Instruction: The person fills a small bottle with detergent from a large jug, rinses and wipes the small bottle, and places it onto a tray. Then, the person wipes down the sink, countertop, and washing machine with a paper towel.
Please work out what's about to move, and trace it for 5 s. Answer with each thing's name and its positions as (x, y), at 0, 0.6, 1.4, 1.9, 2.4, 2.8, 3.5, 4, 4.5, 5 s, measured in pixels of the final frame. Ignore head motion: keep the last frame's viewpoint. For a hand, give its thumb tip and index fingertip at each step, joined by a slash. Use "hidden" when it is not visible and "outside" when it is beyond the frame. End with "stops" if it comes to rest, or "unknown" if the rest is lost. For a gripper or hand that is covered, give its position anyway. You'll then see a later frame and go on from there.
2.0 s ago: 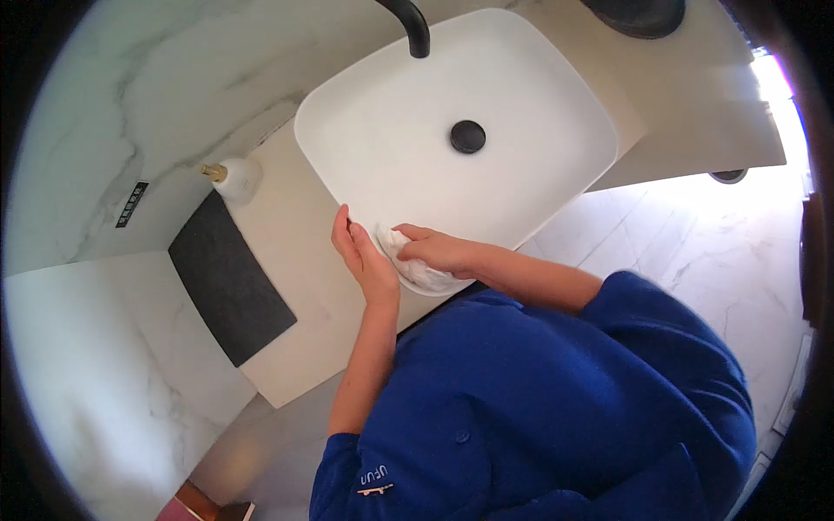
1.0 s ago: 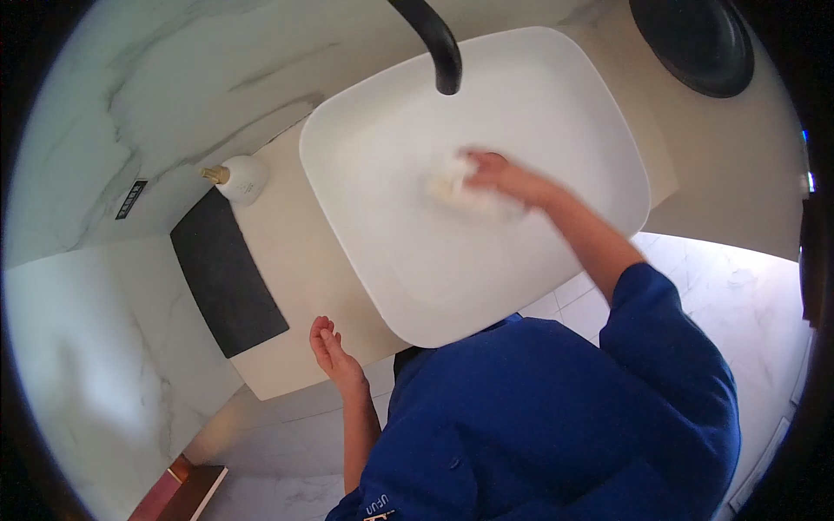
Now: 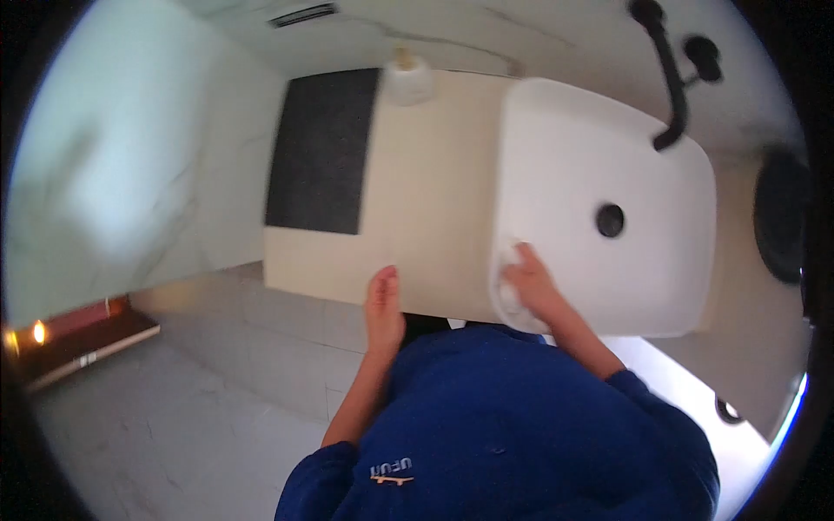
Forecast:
crumpled white paper towel: (509, 284) (302, 192) (291, 102) (319, 174) (344, 69) (341, 109) (285, 253) (351, 276) (459, 67) (420, 211)
left hand: (389, 278)/(391, 269) (277, 332)/(282, 326) (276, 320)/(282, 317) (285, 319)/(291, 317) (281, 325)/(287, 323) (284, 317)/(290, 316) (276, 319)/(282, 318) (291, 323)/(296, 323) (298, 321)/(303, 319) (278, 304)/(284, 303)
right hand: (518, 274)/(519, 253) (314, 199)/(298, 193) (299, 108)/(293, 104) (337, 182)/(320, 173) (353, 79)/(351, 64) (349, 125)/(348, 112) (299, 241)/(283, 233) (367, 274)/(352, 262) (466, 76)/(464, 61) (426, 240)/(425, 213)

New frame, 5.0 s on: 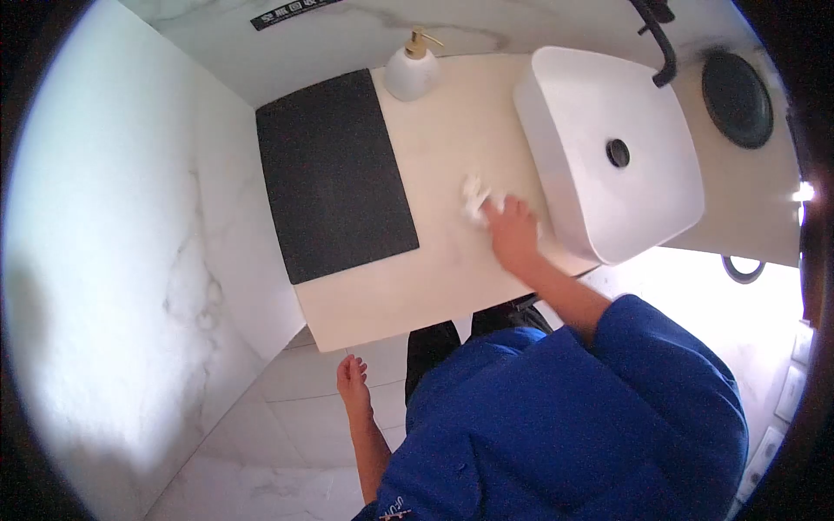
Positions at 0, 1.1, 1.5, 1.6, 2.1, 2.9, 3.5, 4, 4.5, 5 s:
crumpled white paper towel: (478, 202) (655, 234) (723, 215) (727, 183) (658, 85) (530, 44) (521, 62) (652, 87) (675, 94) (701, 190)
left hand: (353, 360)/(354, 356) (528, 323)/(519, 321) (493, 328)/(484, 330) (470, 321)/(469, 317) (458, 341)/(458, 339) (481, 195)/(479, 191) (572, 171)/(549, 155) (565, 173)/(542, 167) (558, 170)/(530, 181) (544, 176)/(519, 182)
right hand: (496, 226)/(483, 202) (663, 242)/(663, 226) (719, 217)/(721, 210) (725, 190)/(726, 180) (659, 100)/(654, 73) (559, 46)/(543, 23) (553, 74)/(538, 75) (662, 96)/(659, 96) (676, 101)/(674, 91) (696, 201)/(699, 186)

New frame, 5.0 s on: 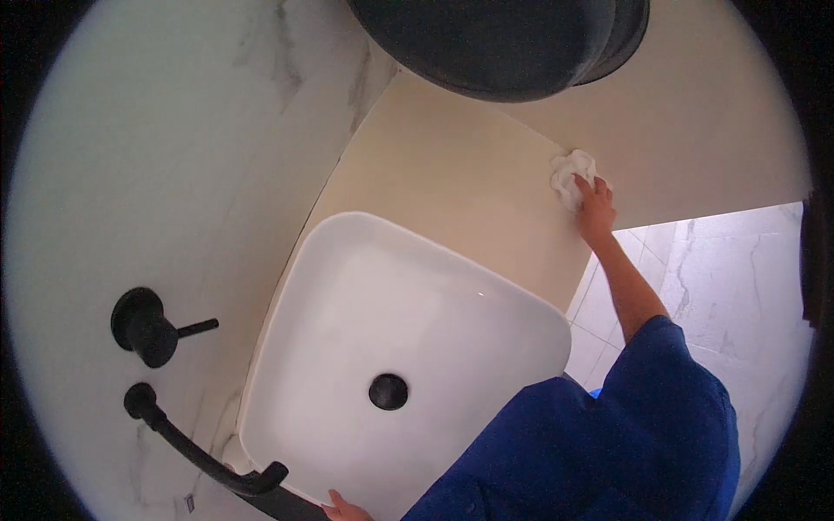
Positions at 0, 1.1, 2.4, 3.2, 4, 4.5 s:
crumpled white paper towel: (572, 176) (592, 186) outside outside (630, 460) (723, 415)
left hand: (335, 490)/(332, 491) (326, 488)/(319, 482) outside outside (629, 475)/(632, 457) (717, 433)/(737, 383)
right hand: (575, 202)/(566, 174) (599, 219)/(586, 195) outside outside (649, 446)/(628, 446) (742, 412)/(731, 373)

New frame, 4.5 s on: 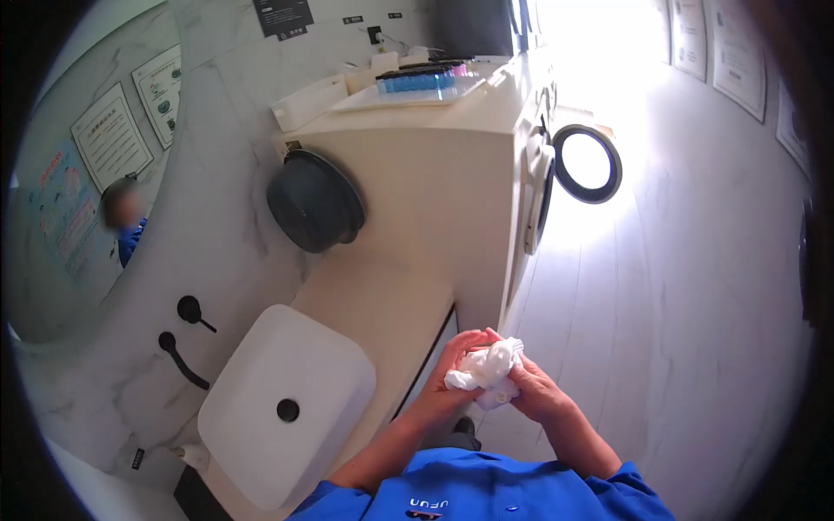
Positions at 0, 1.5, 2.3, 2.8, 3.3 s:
crumpled white paper towel: (489, 371) (459, 105) (512, 88) (520, 71) (517, 76)
left hand: (483, 389)/(475, 330) (458, 114)/(452, 110) (533, 107)/(503, 88) (541, 82)/(518, 78) (522, 79)/(513, 80)
right hand: (517, 358)/(489, 334) (533, 238)/(520, 237) (594, 213)/(584, 210) (601, 187)/(597, 188) (603, 186)/(596, 186)

